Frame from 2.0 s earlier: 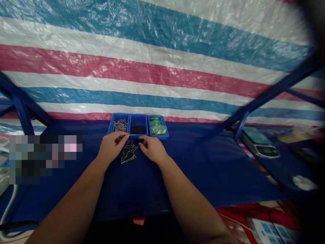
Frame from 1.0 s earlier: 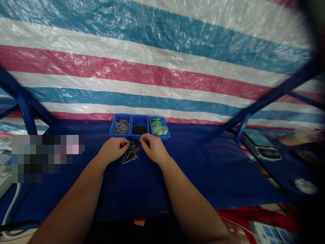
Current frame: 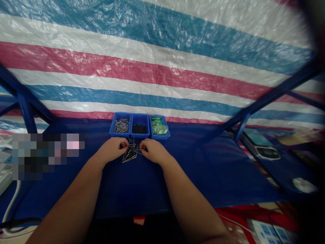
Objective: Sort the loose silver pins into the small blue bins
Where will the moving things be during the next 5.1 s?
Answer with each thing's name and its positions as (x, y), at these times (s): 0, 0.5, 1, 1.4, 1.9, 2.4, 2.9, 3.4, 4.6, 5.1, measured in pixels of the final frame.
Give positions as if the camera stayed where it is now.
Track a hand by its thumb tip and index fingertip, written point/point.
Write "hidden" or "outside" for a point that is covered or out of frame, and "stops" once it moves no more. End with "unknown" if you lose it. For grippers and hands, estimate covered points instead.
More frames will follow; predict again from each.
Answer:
silver pin: (139, 148) (137, 141) (127, 135) hidden hidden hidden hidden hidden hidden hidden
silver pin: hidden hidden hidden (136, 144) (136, 142) (135, 143) (119, 129) hidden hidden hidden
left hand: (127, 147)/(129, 148) (134, 142)/(134, 144) (126, 135)/(124, 137) (132, 146)/(134, 144) (133, 144)/(133, 145) (134, 142)/(132, 145) (117, 129)/(114, 134) (124, 132)/(122, 133) (131, 151)/(131, 149) (130, 148)/(131, 149)
right hand: (143, 150)/(142, 150) (142, 143)/(139, 141) (141, 144)/(140, 143) (140, 146)/(138, 144) (139, 144)/(138, 143) (139, 145)/(139, 145) (139, 145)/(139, 142) (142, 143)/(142, 144) (137, 146)/(136, 142) (139, 144)/(139, 145)

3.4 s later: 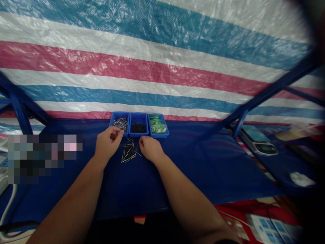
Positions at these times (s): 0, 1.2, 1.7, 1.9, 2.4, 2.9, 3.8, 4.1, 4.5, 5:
left hand: (122, 132)/(120, 133) (130, 150)/(130, 149) (129, 148)/(129, 149) (128, 147)/(129, 148) (126, 148)/(128, 146) (126, 146)/(128, 146) (124, 146)/(125, 145) (123, 146)/(125, 145) (123, 146)/(123, 146) (126, 142)/(127, 144)
right hand: (141, 143)/(140, 143) (135, 145)/(135, 141) (137, 144)/(138, 144) (138, 142)/(138, 143) (139, 145)/(139, 144) (140, 134)/(139, 133) (140, 147)/(139, 148) (139, 137)/(139, 138) (137, 138)/(136, 134) (134, 143)/(132, 140)

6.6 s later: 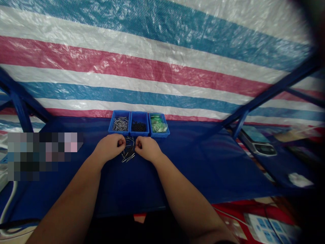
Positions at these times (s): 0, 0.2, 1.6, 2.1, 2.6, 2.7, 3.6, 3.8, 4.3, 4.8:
left hand: (123, 144)/(124, 145) (129, 144)/(128, 145) (135, 139)/(133, 142) (124, 133)/(123, 134) (122, 144)/(127, 143) (122, 143)/(126, 143) (133, 142)/(133, 142) (127, 140)/(128, 138) (114, 142)/(117, 139) (118, 140)/(121, 138)
right hand: (137, 146)/(137, 146) (137, 146)/(137, 144) (135, 137)/(136, 139) (139, 135)/(138, 133) (137, 141)/(135, 141) (136, 141)/(134, 142) (133, 140)/(134, 139) (134, 139)/(135, 138) (141, 132)/(140, 131) (138, 138)/(137, 137)

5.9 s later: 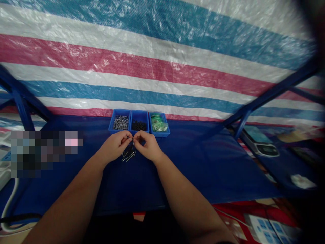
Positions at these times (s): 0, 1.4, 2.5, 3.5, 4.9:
left hand: (131, 140)/(132, 140) (123, 146)/(124, 146) (121, 145)/(123, 143) (127, 141)/(128, 142) (121, 130)/(122, 128)
right hand: (135, 141)/(134, 142) (132, 147)/(129, 146) (144, 149)/(143, 146) (143, 144)/(141, 144) (139, 145)/(136, 144)

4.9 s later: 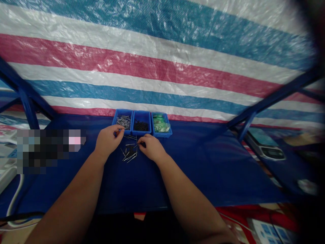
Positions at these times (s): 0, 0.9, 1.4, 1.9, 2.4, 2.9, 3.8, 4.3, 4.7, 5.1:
silver pin: (137, 152) (137, 152) (137, 145) (127, 130) hidden hidden hidden hidden hidden hidden
left hand: (124, 130)/(124, 128) (121, 128)/(120, 126) (132, 136)/(130, 138) (125, 130)/(125, 128) (127, 139)/(127, 140) (119, 149)/(122, 149) (118, 126)/(119, 125) (131, 145)/(132, 145) (133, 144)/(132, 146) (135, 139)/(135, 142)
right hand: (141, 145)/(138, 144) (141, 150)/(136, 150) (143, 145)/(141, 146) (139, 144)/(136, 141) (135, 149)/(129, 146) (137, 146)/(134, 147) (138, 145)/(134, 144) (137, 145)/(134, 143) (139, 142)/(137, 142) (140, 141)/(139, 139)

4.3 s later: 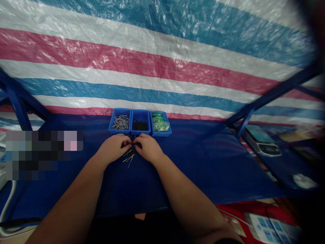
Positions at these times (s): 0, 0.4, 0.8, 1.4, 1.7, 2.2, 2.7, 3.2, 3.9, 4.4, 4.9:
left hand: (130, 145)/(131, 145) (132, 144)/(131, 146) (134, 139)/(134, 142) (135, 138)/(135, 139) (135, 138)/(135, 139) (117, 127)/(117, 124) (122, 144)/(124, 142) (122, 144)/(125, 142) (124, 140)/(126, 142) (117, 128)/(116, 127) (130, 165)/(126, 156)
right hand: (136, 145)/(133, 143) (138, 142)/(136, 142) (139, 141)/(138, 139) (135, 141)/(134, 137) (136, 140)/(136, 138) (141, 134)/(139, 130) (133, 146)/(130, 145) (134, 148)/(129, 146) (136, 146)/(134, 146) (142, 133)/(140, 124) (139, 151)/(135, 148)

